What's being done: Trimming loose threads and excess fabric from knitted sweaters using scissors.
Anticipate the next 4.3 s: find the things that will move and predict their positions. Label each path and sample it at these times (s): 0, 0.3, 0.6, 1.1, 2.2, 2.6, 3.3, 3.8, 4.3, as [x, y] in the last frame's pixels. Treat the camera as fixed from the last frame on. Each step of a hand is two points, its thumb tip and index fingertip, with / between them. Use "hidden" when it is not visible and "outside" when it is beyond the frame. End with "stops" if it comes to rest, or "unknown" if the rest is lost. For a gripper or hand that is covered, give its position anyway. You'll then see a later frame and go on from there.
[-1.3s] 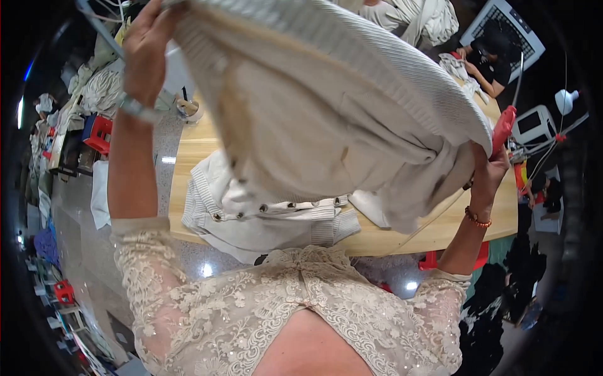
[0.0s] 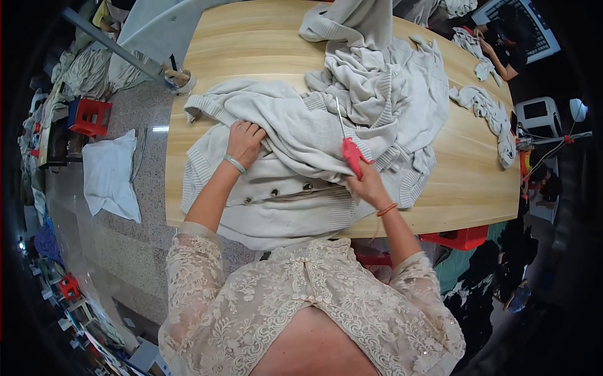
light grey knitted cardigan: [292, 127] [311, 134] [286, 147] [282, 140] [283, 164] [284, 159] stops
red air blow gun with metal nozzle: [351, 153] [415, 73] [342, 109] [308, 134] [384, 182] [396, 191] [363, 223] [390, 225] [338, 229]
left hand: [258, 137]/[265, 131] [193, 136]/[205, 132] [217, 168]/[219, 162] [249, 208]/[248, 201] [202, 222]/[204, 223] [291, 221]/[293, 207] [351, 213]/[357, 193] [352, 213]/[358, 193] [292, 219]/[285, 194]
right hand: [347, 177]/[349, 163] [395, 102]/[397, 97] [331, 137]/[337, 124] [302, 158]/[307, 141] [380, 203]/[384, 197] [404, 202]/[410, 191] [370, 233]/[373, 227] [393, 236]/[397, 230] [347, 240]/[346, 231]

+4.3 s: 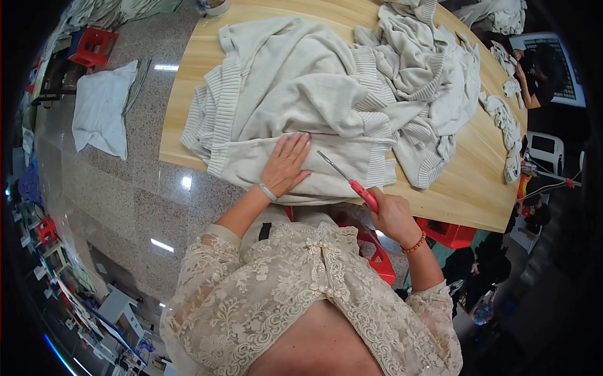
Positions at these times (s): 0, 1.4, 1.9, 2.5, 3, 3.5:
red air blow gun with metal nozzle: [362, 193] [296, 198] [370, 181] [388, 123] [393, 79] [372, 63]
left hand: [308, 173]/[309, 143] [257, 170]/[254, 146] [235, 99]/[230, 88] [245, 27]/[239, 25] [300, 183]/[313, 176] [277, 152]/[288, 137]
right hand: [369, 206]/[370, 197] [311, 211]/[312, 201] [377, 191]/[379, 181] [382, 133]/[380, 135] [365, 97]/[385, 80] [368, 87]/[371, 81]

